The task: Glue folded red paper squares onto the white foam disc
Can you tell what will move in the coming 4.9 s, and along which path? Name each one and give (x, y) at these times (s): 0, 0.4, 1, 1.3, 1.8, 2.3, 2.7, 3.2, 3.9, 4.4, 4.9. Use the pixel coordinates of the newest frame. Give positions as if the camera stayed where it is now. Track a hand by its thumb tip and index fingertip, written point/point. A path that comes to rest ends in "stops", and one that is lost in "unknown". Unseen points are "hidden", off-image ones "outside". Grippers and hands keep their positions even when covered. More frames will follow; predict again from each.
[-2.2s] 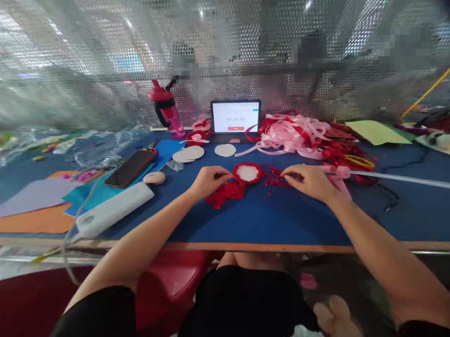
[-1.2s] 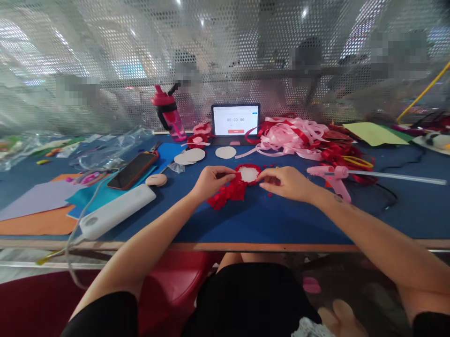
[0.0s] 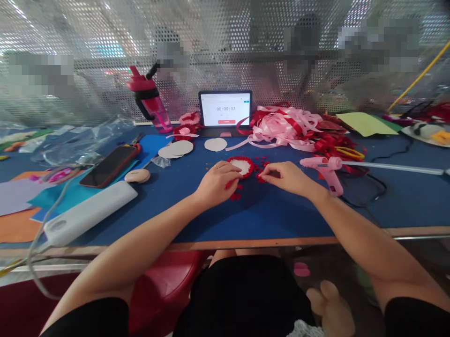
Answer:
pink hot glue gun: (326, 167) (326, 167) (326, 167) (326, 167) (325, 166) (309, 174) (295, 184) (293, 186) (294, 188) (281, 177) (319, 155)
left hand: (238, 179)/(244, 179) (251, 203)/(256, 198) (257, 220)/(265, 203) stops
right hand: (263, 178)/(262, 180) (263, 188)/(266, 190) (268, 187)/(269, 186) (309, 198)/(324, 205) (316, 182)/(326, 186) (307, 190)/(304, 193) (295, 200)/(294, 201) (294, 202)/(295, 204) (294, 203)/(295, 205) (290, 192)/(302, 197) (312, 166)/(311, 172)

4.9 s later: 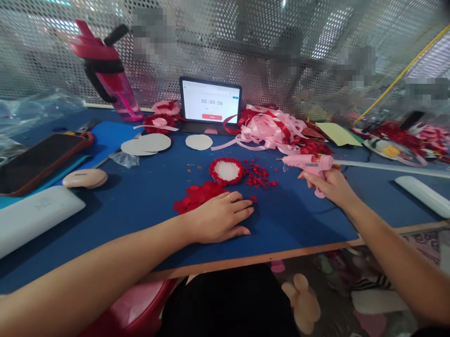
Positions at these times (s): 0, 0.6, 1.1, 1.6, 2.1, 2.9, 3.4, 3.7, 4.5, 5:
small red paper square: (253, 198) (254, 199) (253, 198) (247, 190) (249, 204) (248, 200) (250, 203) (250, 204) (249, 206) (249, 208)
left hand: (249, 232)/(255, 211) (249, 233)/(255, 212) (250, 234)/(255, 211) (239, 200)/(235, 198) (244, 207)/(243, 204) (243, 206)/(247, 207) stops
right hand: (304, 174)/(301, 179) (316, 193)/(320, 196) (261, 198)/(259, 200) (258, 191)/(257, 191) (261, 206)/(258, 206) (253, 205)/(252, 200) (255, 205)/(252, 203) (255, 205)/(253, 206) (253, 208)/(251, 208) (253, 211)/(250, 213)

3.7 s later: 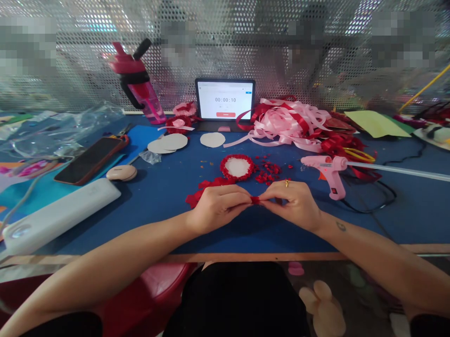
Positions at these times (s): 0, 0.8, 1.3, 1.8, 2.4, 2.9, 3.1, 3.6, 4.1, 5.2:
left hand: (250, 204)/(254, 205) (249, 204)/(251, 202) (249, 205)/(252, 204) (246, 207)/(254, 206) (245, 205)/(258, 199) (250, 202)/(251, 198) (249, 202)/(252, 204) (249, 205)/(252, 209) (250, 210)/(251, 217) (248, 203)/(251, 204)
right hand: (261, 201)/(259, 202) (259, 204)/(257, 205) (260, 208)/(256, 210) (256, 211)/(252, 211) (258, 208)/(257, 209) (261, 203)/(259, 205) (261, 203)/(259, 205) (261, 206)/(260, 206) (260, 213)/(261, 217) (260, 204)/(258, 203)

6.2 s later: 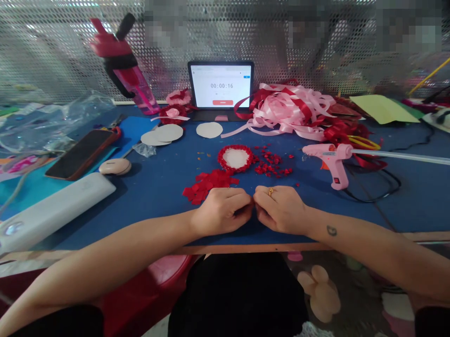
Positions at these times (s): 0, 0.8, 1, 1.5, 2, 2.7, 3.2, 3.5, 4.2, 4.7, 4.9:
small red paper square: (253, 199) (255, 195) (256, 192) (274, 167) hidden hidden hidden hidden hidden hidden hidden
left hand: (248, 203)/(247, 213) (249, 199)/(253, 197) (247, 196)/(253, 195) (231, 168)/(232, 165) (225, 157)/(229, 155) (219, 152)/(224, 154) (225, 170)/(227, 171) (226, 169)/(226, 171) (228, 162)/(227, 157) (237, 180)/(243, 181) (236, 175)/(240, 173)
right hand: (258, 205)/(257, 207) (261, 198)/(258, 197) (263, 195)/(260, 194) (275, 167)/(281, 170) (265, 181)/(258, 171) (269, 167)/(267, 144) (274, 164)/(275, 158) (282, 161)/(276, 154) (278, 164)/(279, 134) (284, 161)/(278, 155) (277, 163)/(273, 162)

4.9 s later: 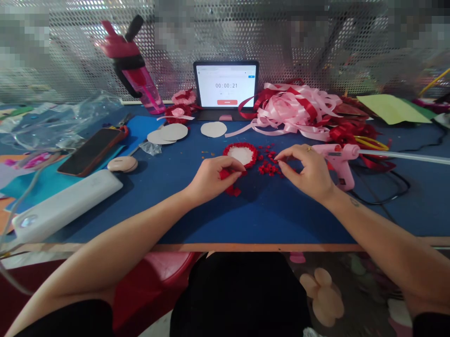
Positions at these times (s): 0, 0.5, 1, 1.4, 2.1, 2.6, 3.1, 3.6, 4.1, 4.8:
pink hot glue gun: (337, 155) (337, 155) (337, 155) (337, 155) (337, 155) (337, 156) (351, 166) (314, 190) (312, 190) hidden
small red paper square: (244, 173) (257, 190) (274, 193) (270, 194) (271, 189) stops
left hand: (240, 174)/(244, 172) (254, 192)/(253, 190) (236, 169)/(238, 163) (257, 223)/(263, 212) (262, 232)/(263, 211) (262, 231)/(264, 209) stops
right hand: (282, 162)/(278, 162) (264, 188)/(263, 190) (275, 187)/(277, 190) (271, 187)/(272, 190) (292, 176)/(295, 180) (343, 175)/(353, 165) (337, 188)/(332, 192) (314, 209)/(301, 201) (314, 210)/(303, 208) unknown

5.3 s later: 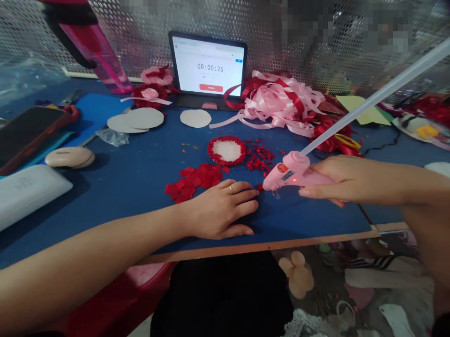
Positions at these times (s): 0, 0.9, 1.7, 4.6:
left hand: (253, 233)/(257, 208) (252, 232)/(255, 208) (252, 231)/(255, 208) (229, 186)/(235, 168)

